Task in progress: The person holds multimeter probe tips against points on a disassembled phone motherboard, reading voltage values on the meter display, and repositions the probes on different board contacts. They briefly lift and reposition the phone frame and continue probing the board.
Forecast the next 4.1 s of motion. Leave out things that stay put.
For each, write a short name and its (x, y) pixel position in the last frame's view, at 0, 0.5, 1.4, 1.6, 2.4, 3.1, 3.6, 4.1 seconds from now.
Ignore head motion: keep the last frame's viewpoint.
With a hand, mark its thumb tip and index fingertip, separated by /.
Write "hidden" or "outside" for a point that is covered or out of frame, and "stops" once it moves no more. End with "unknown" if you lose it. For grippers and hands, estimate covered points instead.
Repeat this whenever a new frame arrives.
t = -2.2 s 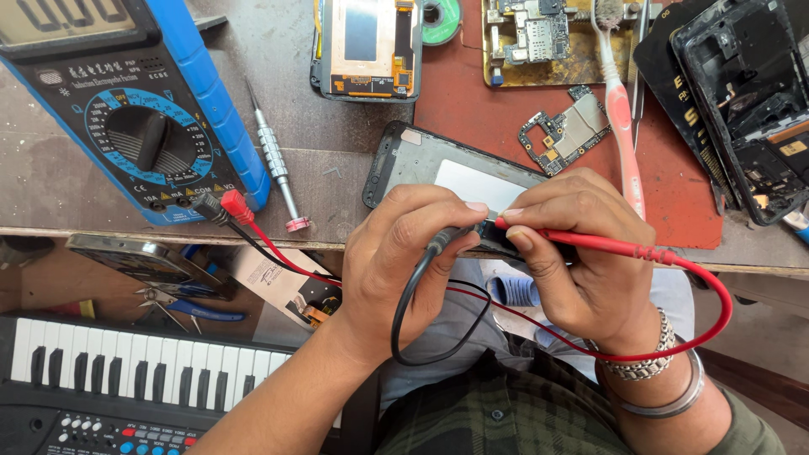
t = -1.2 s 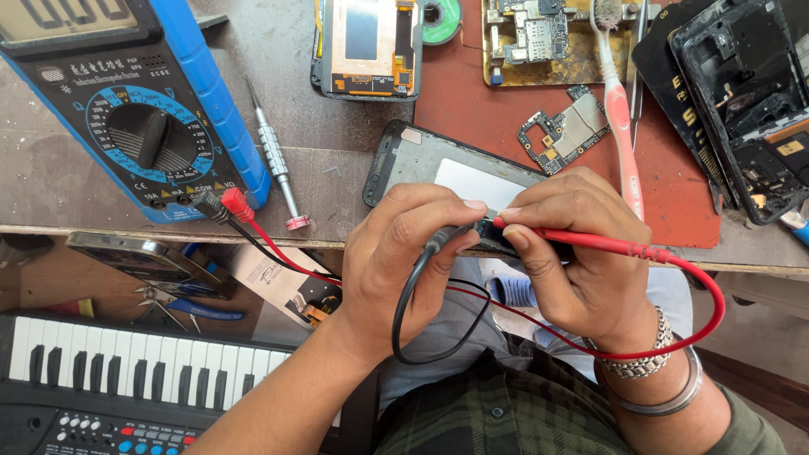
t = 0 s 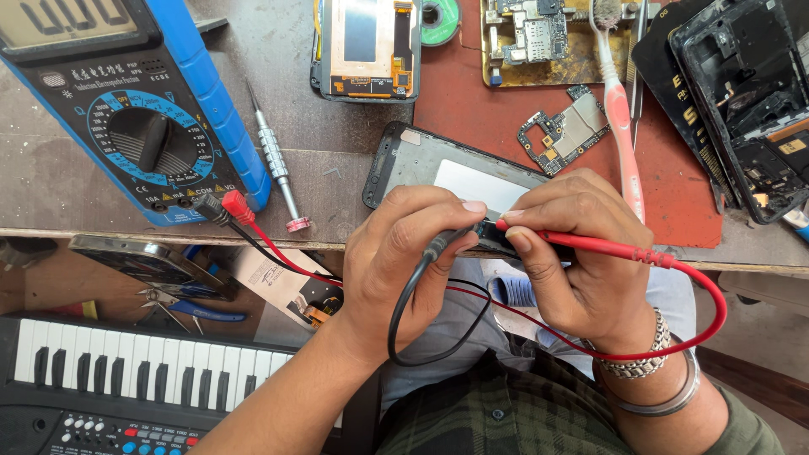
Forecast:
red multimeter probe: (583, 243) (581, 243) (577, 247) (575, 249) (587, 246) (626, 253) (615, 417) (613, 409)
black multimeter probe: (446, 238) (443, 237) (444, 233) (444, 233) (444, 232) (442, 262) (577, 430) (594, 408)
left hand: (475, 236)/(468, 205) (472, 233)/(466, 205) (470, 233)/(467, 201) (471, 233)/(467, 201) (471, 232)/(467, 203) (474, 250)/(471, 241) (552, 401)/(607, 404) (572, 405)/(602, 382)
right hand: (508, 226)/(518, 218) (506, 228)/(516, 219) (502, 237)/(510, 225) (503, 238)/(508, 229) (513, 233)/(520, 224) (558, 240)/(562, 227) (568, 398)/(583, 376) (635, 431)/(603, 363)

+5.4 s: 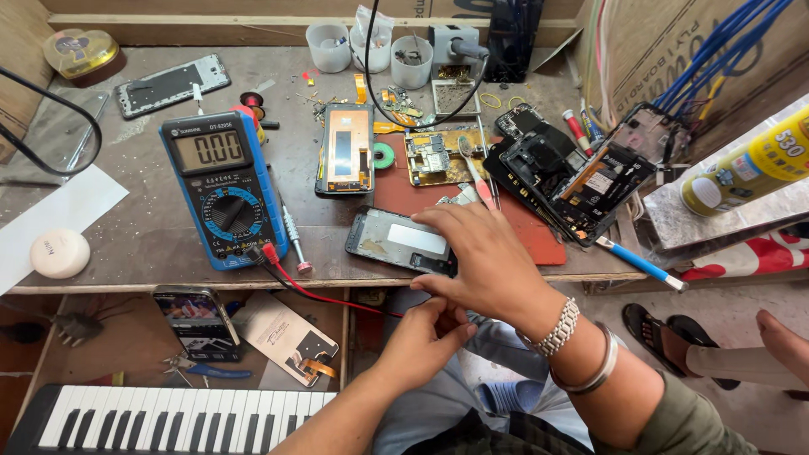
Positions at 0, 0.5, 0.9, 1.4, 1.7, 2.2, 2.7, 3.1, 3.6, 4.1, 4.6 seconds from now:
phone frame with white sticker: (404, 241) (422, 248) (549, 400) (575, 379) (525, 342) (504, 306) (509, 306) (506, 303) stops
left hand: (473, 329)/(461, 326) (468, 331)/(463, 323) (452, 311)/(469, 317) (507, 398)/(511, 341) (513, 377)/(542, 347) (473, 301)/(538, 316) (471, 303)/(534, 310) (472, 301)/(535, 311) (468, 300)/(531, 310) (473, 298)/(535, 311) (471, 294)/(531, 300)
right hand: (418, 286)/(421, 216) (432, 288)/(459, 215) (652, 439)/(709, 387) outside/(735, 398) (536, 426)/(598, 363) (541, 368)/(547, 350) (491, 376)/(499, 336) (522, 358)/(538, 342) (557, 363)/(553, 376) (559, 354)/(550, 339) (570, 315)/(562, 292)

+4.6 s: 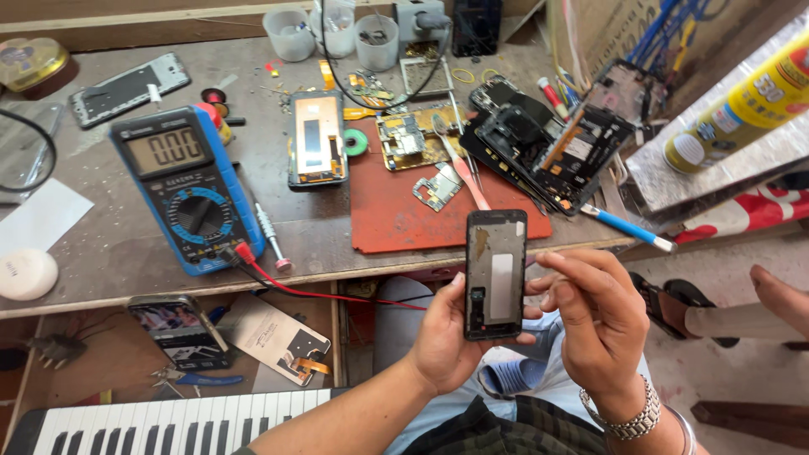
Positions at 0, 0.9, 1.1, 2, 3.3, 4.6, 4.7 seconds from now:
phone frame with white sticker: (496, 274) (497, 286) (498, 286) hidden (341, 221) stops
copper-backed display panel: (317, 136) (316, 135) (317, 135) (461, 244) (516, 249) (391, 206) (386, 204)
left hand: (461, 272)/(521, 272) (458, 264)/(511, 266) (457, 264)/(510, 265) (435, 268)/(464, 244) (358, 269)/(367, 255) (397, 276)/(385, 244) (390, 273)/(383, 247)
right hand: (560, 283)/(550, 260) (323, 137)/(340, 129) (318, 143)/(333, 126) (506, 288)/(488, 204) (564, 317)/(551, 227) (427, 225)/(425, 188) (419, 226)/(420, 191)

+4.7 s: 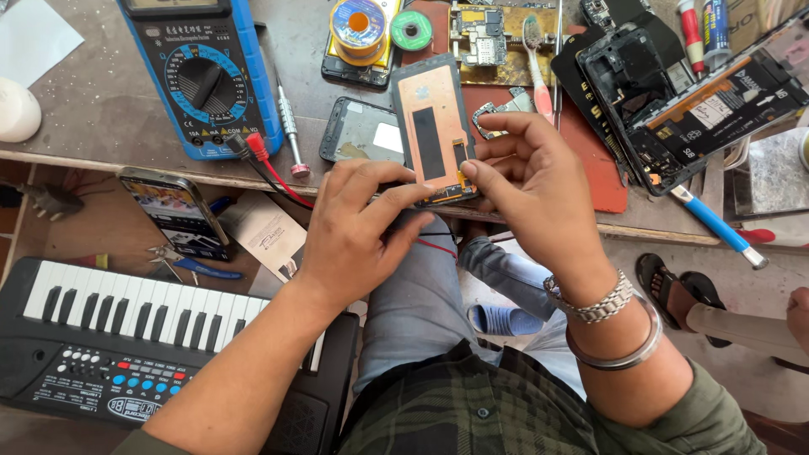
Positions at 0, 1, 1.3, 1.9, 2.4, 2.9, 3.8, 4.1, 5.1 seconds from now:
red multimeter probe: hidden hidden hidden hidden (550, 302) (541, 302) (547, 294) (557, 278) (537, 349)
left hand: (422, 217)/(423, 187) (414, 206)/(414, 182) (414, 206)/(413, 183) (412, 205)/(413, 186) (405, 204)/(404, 179) (472, 290)/(499, 286) (534, 312)/(519, 291) (549, 285)/(534, 272) (543, 373)/(558, 323)
right hand: (469, 168)/(481, 124) (443, 273)/(433, 218) (437, 298)/(425, 252) (510, 287)/(516, 296) (526, 285)/(539, 290) (516, 296)/(524, 292) (516, 267)/(525, 265) (507, 293)/(484, 296) (540, 396)/(547, 385)

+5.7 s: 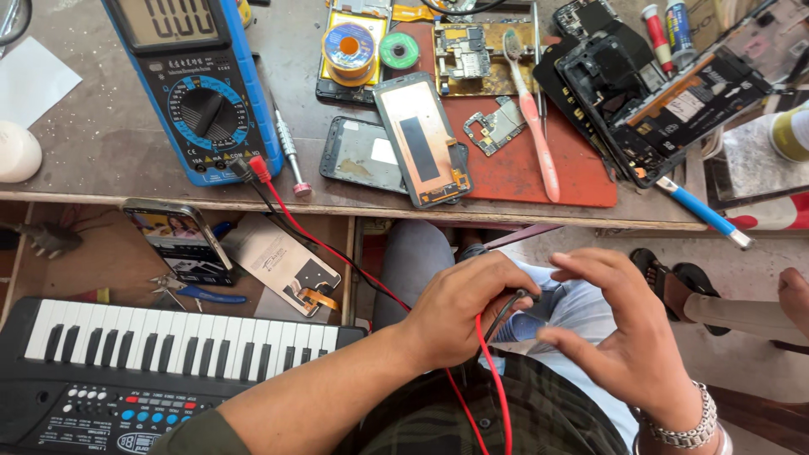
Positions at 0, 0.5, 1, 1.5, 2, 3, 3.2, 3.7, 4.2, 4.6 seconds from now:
red multimeter probe: (480, 318) (504, 299) (518, 293) (369, 178) (381, 188) (394, 198) (393, 197) (394, 198) (392, 195) (376, 199)
black multimeter probe: (506, 312) (533, 281) (651, 286) (530, 178) (529, 169) (521, 157) (521, 158) (523, 158) (526, 154) (542, 161)
left hand: (520, 301)/(528, 290) (531, 307)/(525, 267) (530, 302)/(553, 290) (384, 175)/(329, 136) (408, 197)/(370, 147) (422, 202)/(399, 162) (424, 202)/(400, 165) (423, 204)/(398, 163) (420, 201)/(391, 162) (403, 202)/(374, 167)
right hand: (537, 336)/(559, 258) (547, 294)/(550, 275) (634, 283)/(628, 245) (502, 175)/(499, 157) (491, 177)/(508, 151) (476, 174)/(496, 134) (480, 169)/(497, 134) (479, 172)/(500, 134) (496, 160)/(508, 136) (531, 168)/(528, 135)

